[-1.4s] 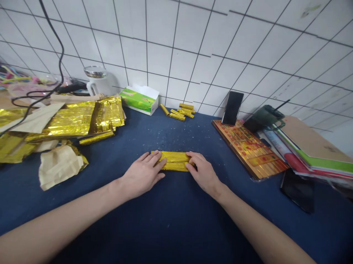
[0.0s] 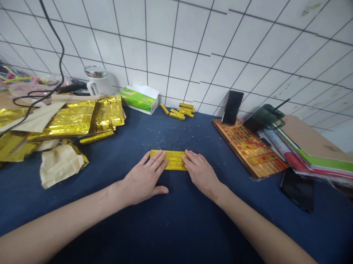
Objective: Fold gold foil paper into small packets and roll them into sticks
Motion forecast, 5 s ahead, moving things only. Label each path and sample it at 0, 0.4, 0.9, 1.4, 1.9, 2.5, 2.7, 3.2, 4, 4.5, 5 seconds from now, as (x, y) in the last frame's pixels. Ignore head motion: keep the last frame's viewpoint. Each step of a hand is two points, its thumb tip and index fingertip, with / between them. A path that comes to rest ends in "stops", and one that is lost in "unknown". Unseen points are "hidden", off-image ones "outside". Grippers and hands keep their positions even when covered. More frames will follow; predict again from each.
left hand: (168, 190)/(169, 162) (192, 207)/(186, 163) (182, 199)/(177, 162) (182, 201)/(178, 162) (178, 195)/(176, 162) unknown
right hand: (188, 165)/(181, 159) (189, 165)/(181, 159) (189, 164)/(182, 159) (171, 190)/(174, 161) (177, 187)/(183, 161) (172, 197)/(177, 165) (170, 196)/(177, 165) (169, 188)/(175, 159) (170, 194)/(175, 164) unknown

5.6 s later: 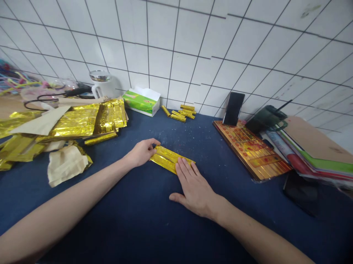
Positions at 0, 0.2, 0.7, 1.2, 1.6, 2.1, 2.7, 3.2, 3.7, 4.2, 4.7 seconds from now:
left hand: (155, 151)/(160, 146) (157, 150)/(162, 148) (159, 152)/(161, 153) (158, 149)/(161, 149) (171, 190)/(170, 159) (168, 191)/(171, 161) (168, 187)/(170, 157) (164, 183)/(171, 157) (183, 193)/(185, 161) unknown

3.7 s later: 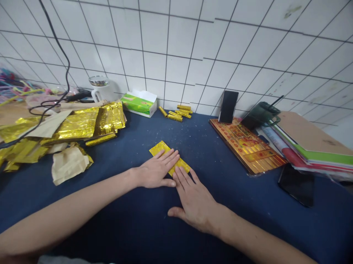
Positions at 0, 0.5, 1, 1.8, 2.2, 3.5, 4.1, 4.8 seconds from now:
right hand: (167, 209)/(172, 174) (166, 211)/(172, 174) (162, 215)/(173, 176) (167, 213)/(173, 177) (168, 198)/(172, 167) (168, 141)/(171, 142) (173, 137)/(171, 140) (170, 141)/(160, 145)

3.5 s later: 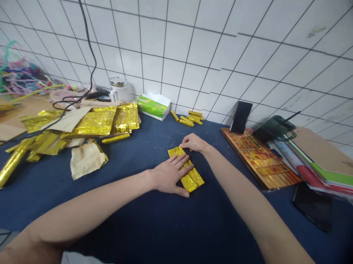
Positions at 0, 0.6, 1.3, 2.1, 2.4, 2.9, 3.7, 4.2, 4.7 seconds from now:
left hand: (190, 197)/(194, 165) (188, 204)/(197, 170) (185, 245)/(199, 191) (185, 241)/(199, 190) (184, 241)/(198, 190) (183, 243)/(200, 192) (183, 244)/(201, 195) (184, 243)/(199, 190) (185, 243)/(199, 191)
right hand: (180, 146)/(183, 147) (187, 143)/(184, 145) (186, 147)/(174, 149) (189, 171)/(185, 155) (190, 171)/(185, 155) (191, 171)/(185, 155) (194, 181)/(188, 155) (194, 180)/(188, 156) (193, 173)/(189, 152)

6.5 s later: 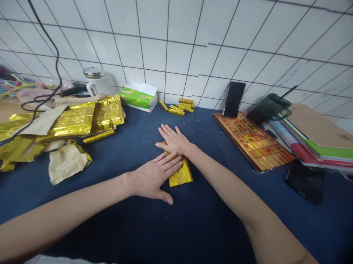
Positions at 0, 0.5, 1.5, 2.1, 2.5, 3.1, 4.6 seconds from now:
left hand: (173, 206)/(184, 164) (181, 235)/(196, 181) (160, 245)/(187, 193) (169, 233)/(182, 178) (171, 230)/(179, 178) (171, 232)/(180, 178) (164, 229)/(186, 180)
right hand: (157, 145)/(159, 128) (156, 145)/(158, 129) (159, 138)/(167, 125) (158, 138)/(166, 126) unknown

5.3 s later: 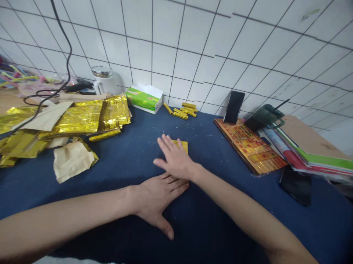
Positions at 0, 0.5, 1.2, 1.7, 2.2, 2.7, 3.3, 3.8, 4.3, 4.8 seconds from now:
left hand: (173, 241)/(192, 185) (176, 239)/(192, 184) (169, 198)/(182, 159) (170, 226)/(190, 179) (170, 243)/(191, 188) (170, 243)/(192, 187) (172, 242)/(190, 188) (176, 197)/(184, 170) (169, 186)/(178, 179) (167, 187)/(179, 177)
right hand: (155, 159)/(159, 138) (161, 144)/(164, 131) unknown

